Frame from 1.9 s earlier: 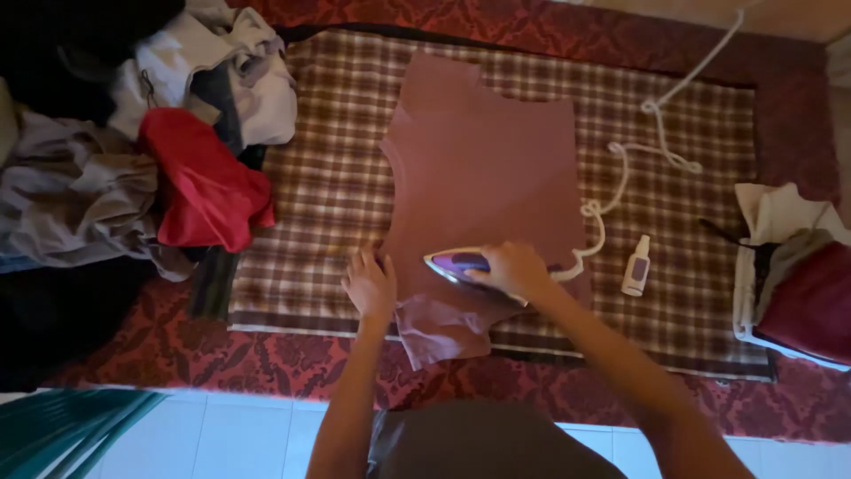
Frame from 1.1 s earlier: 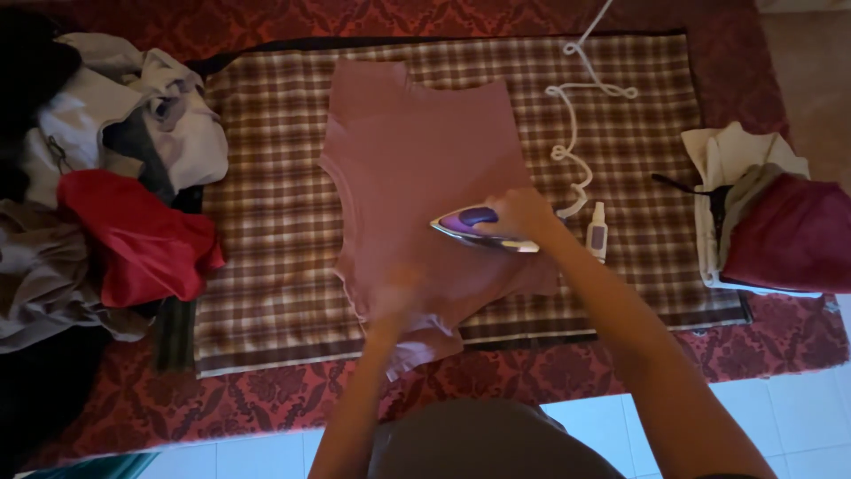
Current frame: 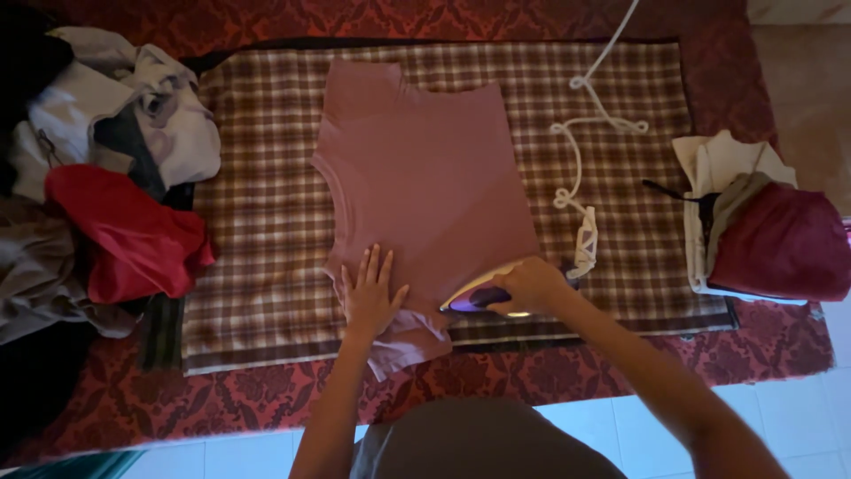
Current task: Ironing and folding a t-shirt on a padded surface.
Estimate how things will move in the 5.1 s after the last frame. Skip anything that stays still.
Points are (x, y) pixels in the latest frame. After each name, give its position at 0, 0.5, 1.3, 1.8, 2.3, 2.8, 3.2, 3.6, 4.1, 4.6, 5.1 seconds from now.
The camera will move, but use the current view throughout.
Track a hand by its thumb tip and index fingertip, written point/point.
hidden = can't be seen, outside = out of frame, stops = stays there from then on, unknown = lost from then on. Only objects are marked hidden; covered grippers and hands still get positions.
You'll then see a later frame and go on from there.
purple clothes iron: (492, 293) (508, 226) (511, 182) (515, 126) (563, 63) (578, 78) (594, 89) (585, 85) (579, 76) stops
left hand: (406, 287)/(387, 250) (444, 264)/(423, 226) (429, 248)/(406, 213) (423, 244)/(401, 211) (500, 172)/(485, 140) (592, 133)/(575, 90) (590, 156)/(579, 109) (512, 179)/(515, 150) (379, 268)/(372, 236) (381, 329)/(380, 276) (376, 326)/(387, 314)
right hand: (492, 309)/(502, 289) (501, 208)/(522, 213) (507, 161)/(530, 164) (513, 97)/(537, 99) (559, 75)/(578, 70) (592, 104)/(571, 101) (572, 107)/(583, 106) (564, 116)/(583, 110) (475, 244)/(479, 213) (491, 286)/(483, 248) (518, 278)/(512, 266)

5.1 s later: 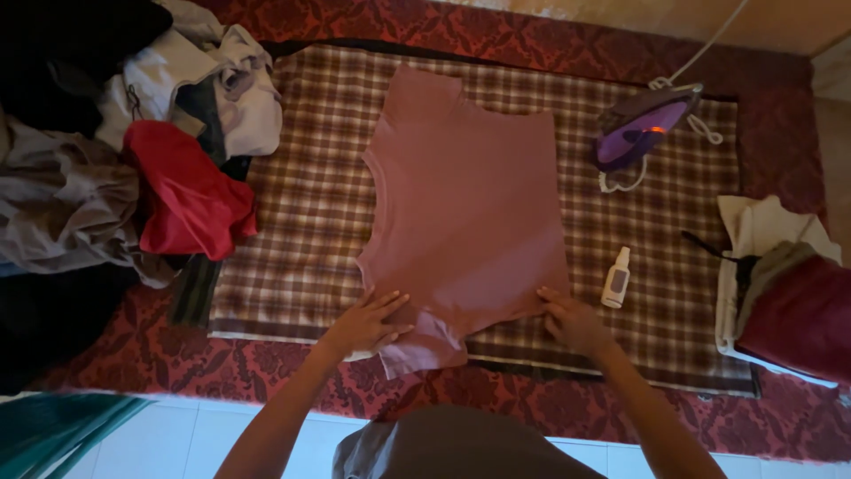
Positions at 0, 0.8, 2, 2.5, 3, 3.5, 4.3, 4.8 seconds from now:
dusty pink t-shirt: (464, 216) (465, 214) (467, 198) (463, 181) (464, 179) (471, 181) stops
left hand: (399, 337)/(410, 327) (382, 328)/(409, 302) (391, 266)/(407, 250) (396, 195)/(400, 203) (400, 177)/(394, 180) (401, 203)/(378, 177) (398, 225)/(373, 191) (396, 234)/(379, 197)
right hand: (547, 317)/(543, 304) (545, 300)/(543, 289) (560, 274)/(560, 258) (550, 220)/(558, 208) (551, 211)/(560, 206) (555, 222)/(568, 206) (557, 237)/(571, 218) (560, 236)/(573, 219)

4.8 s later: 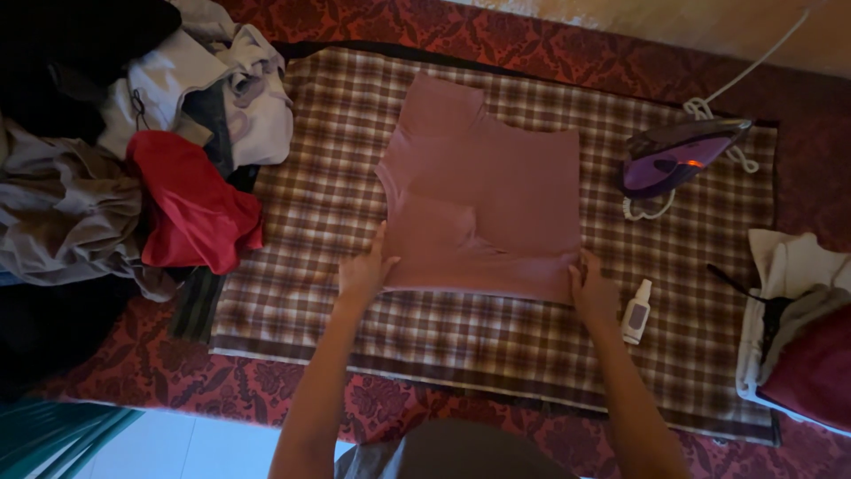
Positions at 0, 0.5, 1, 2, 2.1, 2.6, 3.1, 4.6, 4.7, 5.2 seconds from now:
purple clothes iron: (677, 158) (677, 158) (677, 158) (677, 158) (677, 158) (677, 158) (677, 158) (438, 266) (430, 261) (416, 255)
left hand: (399, 260)/(382, 221) (408, 252)/(400, 239) (451, 267)/(432, 218) (467, 264)/(471, 251) (475, 276)/(480, 257) (437, 264)/(415, 220) (498, 249)/(487, 210) (382, 275)/(364, 249) (380, 280)/(360, 252) (376, 281)/(356, 253)
right hand: (572, 267)/(586, 249) (544, 272)/(560, 249) (444, 281)/(454, 233) (515, 291)/(543, 251) (513, 293)/(528, 258) (499, 300)/(516, 249) (564, 255)/(580, 232) (425, 255)/(447, 245) (418, 247)/(444, 239) (404, 243)/(426, 231)

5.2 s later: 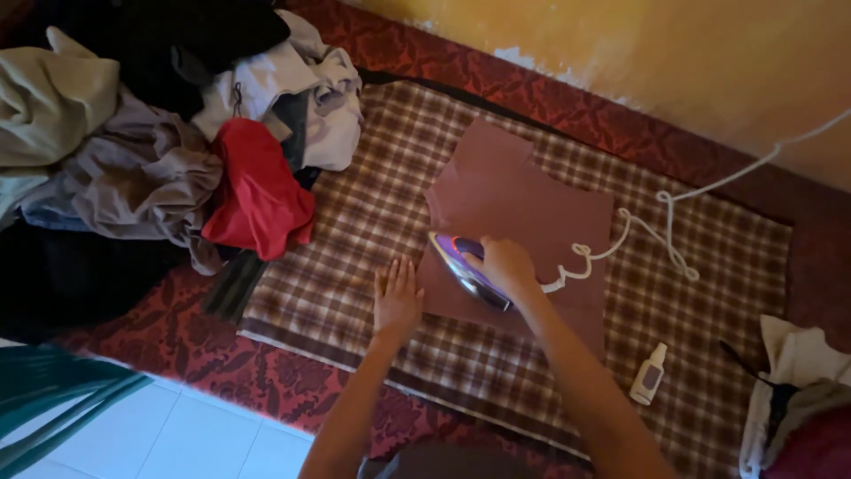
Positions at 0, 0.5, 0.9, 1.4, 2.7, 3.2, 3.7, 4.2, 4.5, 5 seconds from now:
purple clothes iron: (473, 269) (483, 295) (529, 278) (558, 314) (597, 307) (674, 218) (727, 221) (722, 219) (727, 208) (727, 208)
dusty pink t-shirt: (519, 229) (519, 229) (519, 229) (519, 229) (519, 229) (519, 229) (519, 229) (519, 229) (519, 229) (522, 258)
left hand: (422, 288)/(409, 259) (422, 274)/(412, 251) (458, 269)/(450, 239) (484, 279)/(482, 248) (483, 278)/(480, 248) (606, 274)/(607, 243) (713, 286)/(699, 231) (611, 247)/(614, 229) (488, 182)/(479, 153) (482, 161)/(465, 155)
right hand: (464, 256)/(483, 249) (474, 287)/(490, 277) (522, 260)/(544, 260) (546, 316)/(554, 298) (576, 301)/(593, 294) (654, 237)/(675, 238) (696, 249)/(699, 234) (683, 232)/(706, 243) (685, 256)/(701, 262) (595, 215)/(595, 194)

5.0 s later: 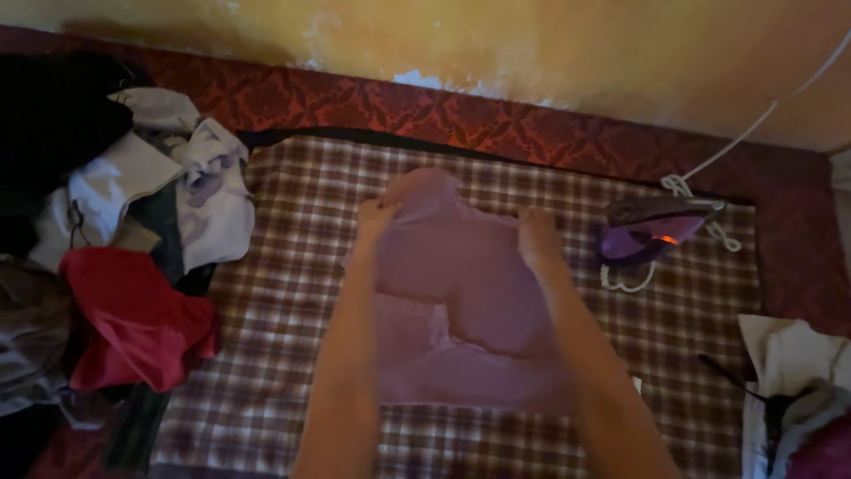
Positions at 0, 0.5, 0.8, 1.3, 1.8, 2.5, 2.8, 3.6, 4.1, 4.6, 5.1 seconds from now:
purple clothes iron: (649, 232) (649, 232) (649, 232) (649, 232) (649, 232) (649, 232) (649, 232) (649, 232) (657, 215) (622, 208) (404, 328)
dusty pink t-shirt: (459, 301) (447, 326) (450, 325) (454, 322) (455, 323) (456, 320) (453, 328) stops
left hand: (399, 199)/(381, 194) (379, 302)/(373, 281) (380, 319)/(375, 317) (379, 330)/(363, 305) (362, 319)/(354, 299) (379, 291)/(357, 268) (416, 300)/(391, 258) (426, 295)/(396, 256) (650, 260)/(639, 224) (626, 244)/(601, 214) (356, 315)/(343, 295)
right hand: (527, 236)/(522, 212) (530, 315)/(533, 302) (528, 315)/(530, 310) (532, 317)/(532, 307) (542, 342)/(545, 328) (540, 326)/(542, 311) (543, 327)/(545, 319) (553, 275)/(564, 266) (626, 237)/(626, 233) (600, 230)/(611, 224) (395, 294)/(414, 282)

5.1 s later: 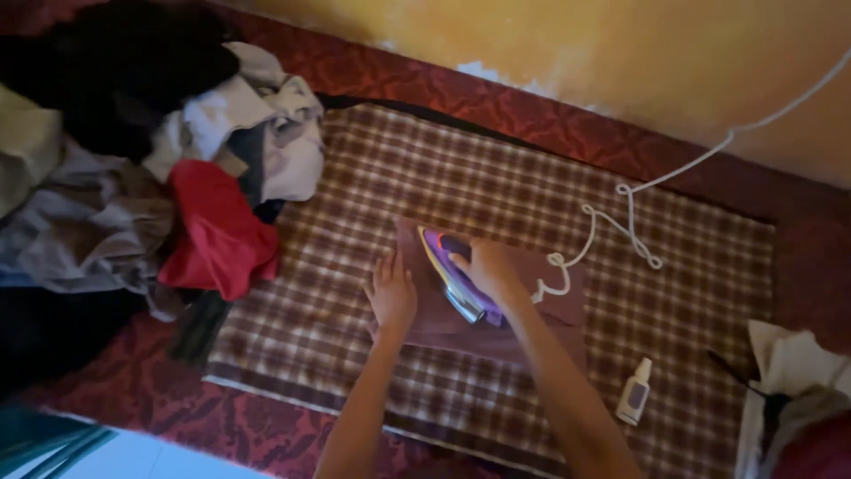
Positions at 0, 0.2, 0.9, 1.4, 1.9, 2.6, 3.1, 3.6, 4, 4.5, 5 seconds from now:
purple clothes iron: (460, 274) (437, 270) (431, 283) (495, 260) (510, 276) (566, 279) (592, 281) (604, 266) (689, 205) (684, 216) (710, 222)
left hand: (407, 271)/(398, 252) (401, 287)/(389, 263) (393, 292)/(382, 267) (439, 251)/(427, 229) (435, 258)/(422, 230) (438, 256)/(421, 230) (436, 253)/(420, 227) (627, 270)/(614, 263) (691, 253)/(688, 224) (681, 249)/(679, 229) (516, 242)/(520, 225)
right hand: (448, 254)/(466, 247) (425, 250)/(445, 247) (418, 255)/(438, 258) (485, 247)/(502, 236) (502, 273)/(521, 258) (560, 266)/(587, 256) (591, 266)/(617, 257) (604, 262)/(623, 258) (696, 237)/(672, 230) (689, 242)/(663, 239) (664, 251)/(704, 242)

